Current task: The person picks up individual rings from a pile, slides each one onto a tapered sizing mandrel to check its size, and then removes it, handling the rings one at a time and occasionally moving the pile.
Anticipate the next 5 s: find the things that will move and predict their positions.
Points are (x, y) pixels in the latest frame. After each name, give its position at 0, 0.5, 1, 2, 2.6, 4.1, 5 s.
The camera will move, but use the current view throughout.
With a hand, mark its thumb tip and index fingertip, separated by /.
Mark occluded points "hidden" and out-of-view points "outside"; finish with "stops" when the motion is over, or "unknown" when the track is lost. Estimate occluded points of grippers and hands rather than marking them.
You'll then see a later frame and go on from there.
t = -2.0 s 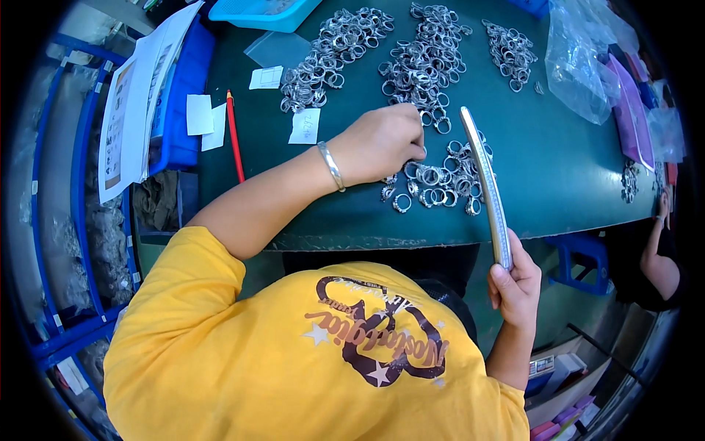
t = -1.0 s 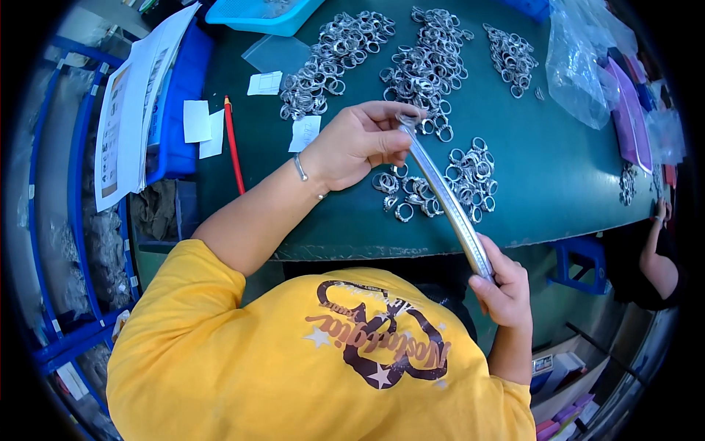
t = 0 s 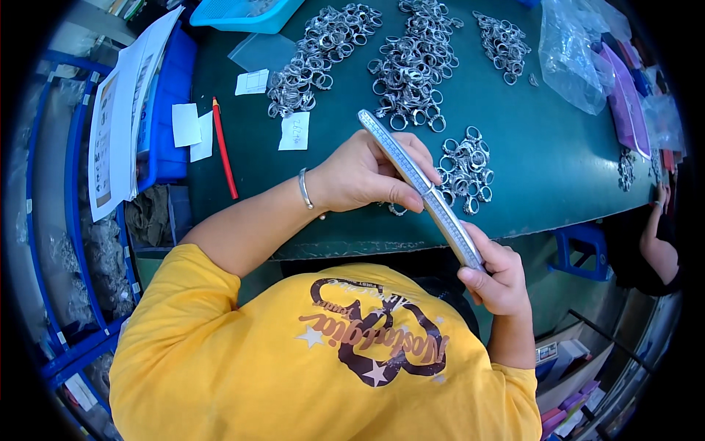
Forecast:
tapered metal ring sizing mandrel: (425, 190) (434, 191) (549, 127) (578, 82) (567, 69) (571, 76) (566, 76)
red pencil: (222, 148) (222, 148) (204, 127) (322, 39) outside outside outside
silver ring: (426, 192) (414, 169) hidden hidden hidden hidden hidden
left hand: (420, 212)/(436, 179) (411, 175)/(423, 161) (279, 134)/(263, 134) (265, 79)/(274, 77) outside outside outside
right hand: (460, 273)/(457, 223) (472, 269)/(472, 218) (570, 180)/(555, 151) (589, 129)/(583, 114) (543, 117)/(559, 98) (546, 119)/(561, 105) (541, 118)/(557, 104)

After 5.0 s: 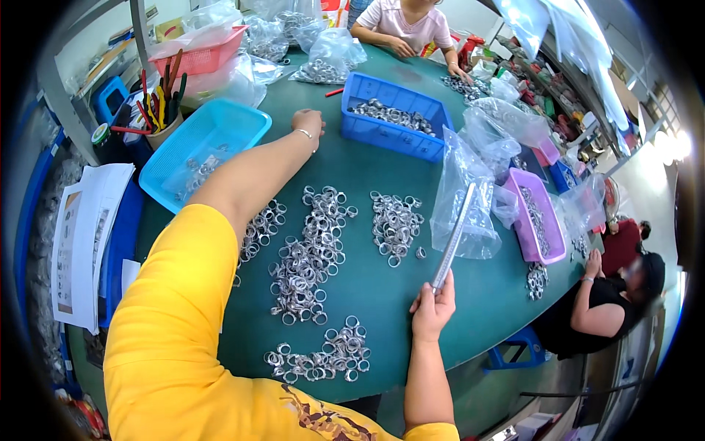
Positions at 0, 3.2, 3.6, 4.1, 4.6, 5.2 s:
tapered metal ring sizing mandrel: (456, 237) (407, 269) (413, 317) (405, 325) (368, 315) (359, 318)
silver ring: hidden hidden hidden (288, 343) (277, 338) (267, 326)
right hand: (426, 285)/(446, 266) (403, 324)/(407, 287) (405, 363)/(414, 331) (398, 372)/(407, 339) (367, 378)/(376, 339) (360, 381)/(370, 342)

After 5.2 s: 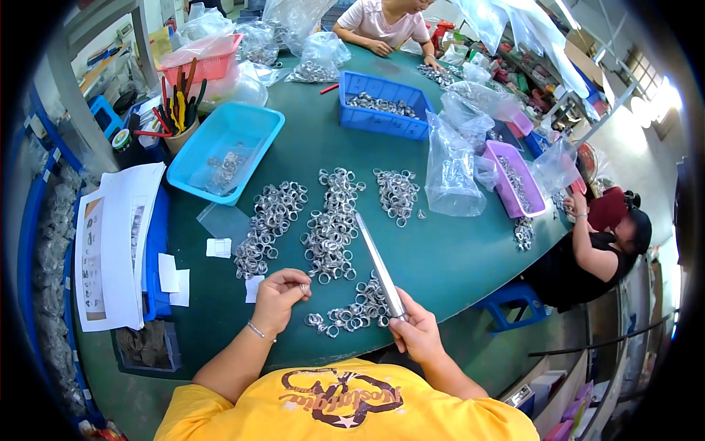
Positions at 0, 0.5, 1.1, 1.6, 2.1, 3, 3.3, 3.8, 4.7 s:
tapered metal ring sizing mandrel: (381, 268) (373, 261) (453, 99) (363, 207) (349, 239) (330, 305) (329, 314) (333, 321) (368, 297)
silver ring: (304, 289) (304, 289) (302, 290) (298, 278) (298, 272) (307, 294) (307, 302) (315, 313) hidden
left hand: (305, 287)/(304, 280) (305, 289)/(304, 282) (303, 290)/(301, 282) (290, 279)/(293, 270) (288, 272)/(293, 270) (294, 291)/(301, 276) (306, 311)/(309, 292) (316, 323)/(313, 305) (313, 324)/(315, 313)
right hand: (392, 322)/(393, 289) (386, 315)/(387, 282) (450, 110)/(454, 115) (381, 252)/(371, 225) (371, 292)/(363, 260) (379, 343)/(365, 318) (382, 343)/(361, 324) (389, 345)/(368, 326) (404, 334)/(394, 311)

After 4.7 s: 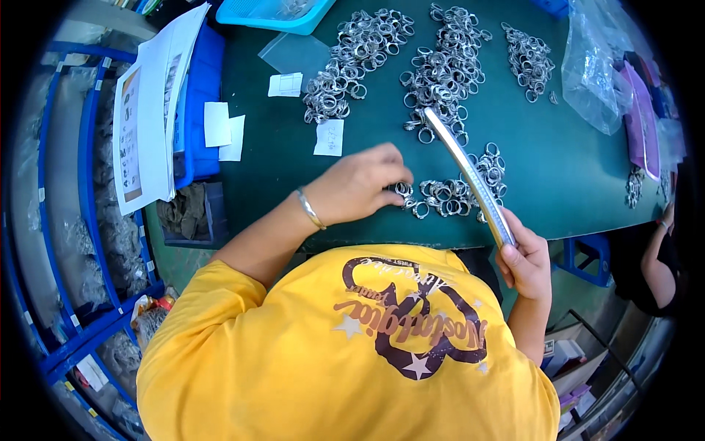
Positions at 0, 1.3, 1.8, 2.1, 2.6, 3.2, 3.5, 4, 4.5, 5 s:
tapered metal ring sizing mandrel: (476, 179) (421, 197) (453, 190) (475, 172) (470, 174) (470, 172) (466, 174) (456, 181) (455, 180) (440, 182)
silver ring: (401, 190) (405, 184) (354, 106) (342, 72) hidden hidden hidden hidden hidden hidden
silver ring: hidden hidden (394, 193) (394, 193) (394, 193) (390, 183) (390, 167) (388, 150) (388, 151) (377, 121)
silver ring: hidden hidden (391, 204) (391, 204) (391, 204) (392, 191) (395, 174) (390, 157) (403, 167) (403, 167)
left hand: (399, 195)/(405, 181) (404, 203)/(411, 172) (363, 120)/(357, 95) (347, 78)/(338, 62) (395, 194)/(399, 189) (389, 185)/(393, 179) (387, 173)/(397, 158) (381, 149)/(390, 142) (384, 143)/(397, 137) (366, 126)/(379, 109)
right hand: (505, 245)/(500, 209) (474, 256)/(461, 217) (498, 247)/(484, 212) (506, 235)/(498, 201) (502, 237)/(494, 203) (500, 239)/(496, 202) (496, 240)/(492, 202) (491, 243)/(486, 205) (490, 242)/(485, 203) (489, 246)/(477, 206)

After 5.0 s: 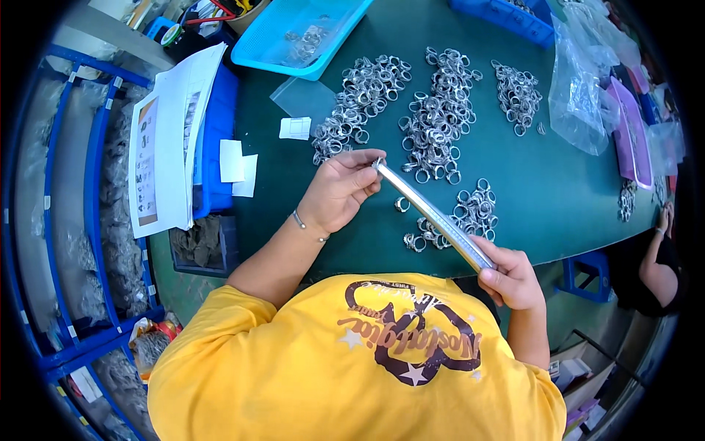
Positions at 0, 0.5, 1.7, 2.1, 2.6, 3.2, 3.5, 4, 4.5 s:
tapered metal ring sizing mandrel: (436, 217) (426, 222) (470, 189) (468, 192) (460, 195) (424, 220) (429, 223) (503, 208) (487, 208)
silver ring: (379, 164) (409, 209) hidden hidden hidden hidden hidden hidden hidden
silver ring: (402, 204) (402, 204) (402, 204) (405, 210) (404, 163) (416, 212) (414, 207) (414, 163) hidden
left hand: (369, 168)/(380, 153) (401, 219)/(411, 200) (377, 134)/(373, 127) (407, 214)/(412, 197) (393, 162)/(406, 150) (413, 225)/(420, 206) (409, 221)/(418, 205) (412, 174)/(417, 163) (410, 214)/(418, 211)
right hand: (482, 273)/(470, 237) (474, 272)/(460, 238) (495, 243)/(489, 213) (493, 252)/(489, 216) (490, 260)/(485, 226) (469, 272)/(459, 239) (474, 278)/(460, 246) (518, 267)/(512, 237) (509, 266)/(502, 236)

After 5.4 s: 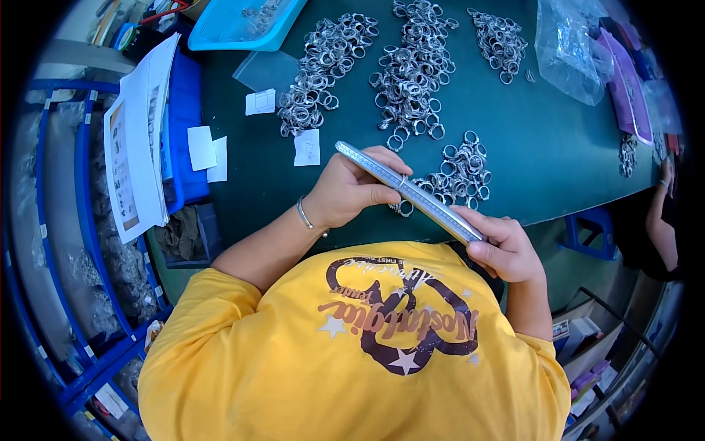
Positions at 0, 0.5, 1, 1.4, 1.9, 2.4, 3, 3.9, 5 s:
tapered metal ring sizing mandrel: (414, 194) (490, 160) (476, 163) (443, 183) (409, 191) (431, 183) (547, 106) (444, 184) (453, 172)
silver ring: (401, 183) (391, 141) hidden hidden hidden hidden hidden hidden hidden
silver ring: (394, 203) (394, 203) (396, 203) (372, 135) (408, 190) (418, 172) hidden hidden hidden
silver ring: hidden hidden hidden hidden hidden hidden (413, 186) (364, 137) (404, 127)
silver ring: (405, 207) (405, 207) (405, 207) (405, 207) (405, 207) (405, 207) (406, 198) (391, 212) (391, 212)
left hand: (398, 200)/(407, 173) (387, 151)/(393, 135) (396, 206)/(393, 198) (358, 136)/(370, 126) (404, 210)/(412, 180) (412, 176)/(419, 160) (396, 209)/(397, 198) (361, 147)/(373, 125) (394, 170)/(393, 144)
right hand: (470, 248)/(452, 209) (515, 228)/(504, 194) (506, 229)/(495, 193) (488, 245)/(476, 207) (468, 249)/(448, 211) (481, 246)/(466, 204) (567, 136)/(552, 126) (494, 247)/(482, 205) (502, 240)/(489, 198)

